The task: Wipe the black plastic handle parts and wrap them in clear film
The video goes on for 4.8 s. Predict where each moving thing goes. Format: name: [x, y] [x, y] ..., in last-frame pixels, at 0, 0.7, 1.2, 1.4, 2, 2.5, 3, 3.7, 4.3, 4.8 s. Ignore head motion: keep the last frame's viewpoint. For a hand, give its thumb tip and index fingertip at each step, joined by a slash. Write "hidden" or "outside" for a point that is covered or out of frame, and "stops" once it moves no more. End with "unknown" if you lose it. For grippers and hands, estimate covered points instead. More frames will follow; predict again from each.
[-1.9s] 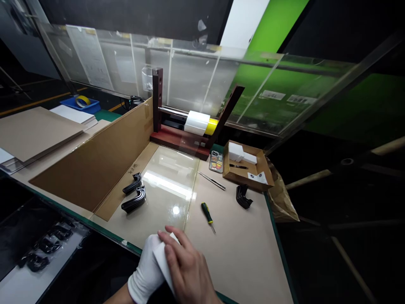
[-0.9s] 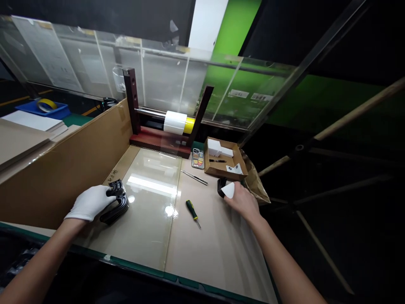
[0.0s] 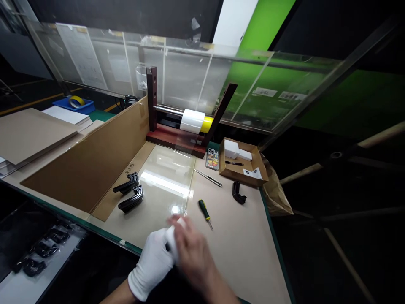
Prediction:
white sponge pad: [173, 241] [203, 245] [177, 243] [183, 239] [205, 209] [184, 224] [176, 227] [170, 244] [179, 232] [199, 215]
black plastic handle: [168, 247] [176, 245] [165, 247] [174, 252] [170, 231] [169, 226] [163, 231] [182, 222] [169, 238] [169, 232]
left hand: [180, 231]/[179, 242] [174, 260]/[166, 257] [186, 254]/[181, 252] [186, 243]/[188, 247] [180, 243]/[179, 244] [173, 232]/[175, 225] [169, 223]/[174, 228] [168, 214]/[176, 220] [190, 251]/[191, 242] [181, 251]/[178, 242]
right hand: [177, 231]/[167, 222] [194, 218]/[181, 220] [189, 229]/[183, 218] [189, 230]/[181, 219] [202, 213]/[195, 206] [183, 218]/[174, 210] [185, 221]/[179, 211] [185, 220]/[181, 206] [182, 225]/[172, 214] [197, 215]/[191, 208]

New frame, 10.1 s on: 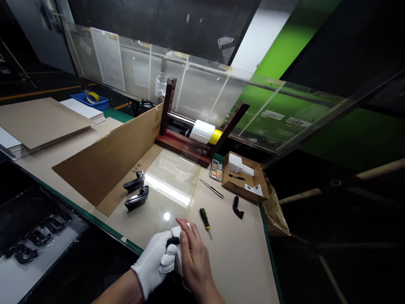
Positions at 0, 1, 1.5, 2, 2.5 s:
white sponge pad: [177, 245] [176, 254] [195, 244] [175, 248] [190, 242]
black plastic handle: [173, 242] [193, 236] [177, 231] [175, 235] [173, 240]
right hand: [189, 225]/[182, 214] [192, 232]/[186, 216] [203, 233]/[200, 218] [183, 232]/[175, 219] [196, 223]/[188, 216]

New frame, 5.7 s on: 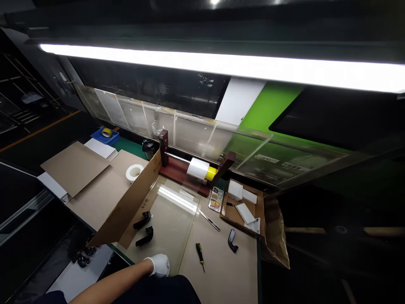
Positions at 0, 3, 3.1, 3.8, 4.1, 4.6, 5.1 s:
black plastic handle: hidden [222, 241] [216, 244] [207, 239] [217, 248] [240, 268] [276, 301]
black plastic handle: hidden hidden [289, 282] [210, 243] [220, 252] [245, 273] outside

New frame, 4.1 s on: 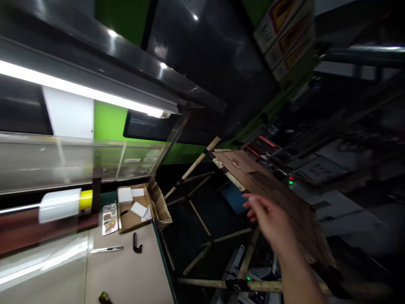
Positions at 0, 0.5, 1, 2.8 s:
black plastic handle: hidden hidden [155, 295] [136, 300]

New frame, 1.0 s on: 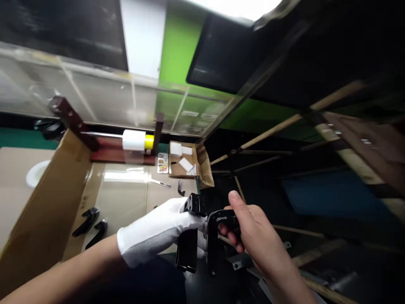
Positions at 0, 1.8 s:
black plastic handle: [186, 234] [180, 224]
black plastic handle: [194, 235] [188, 224]
black plastic handle: [216, 230] [194, 223]
left hand: [223, 215]/[229, 227] [199, 209]/[198, 208]
right hand: [224, 191]/[220, 233] [259, 214]/[239, 209]

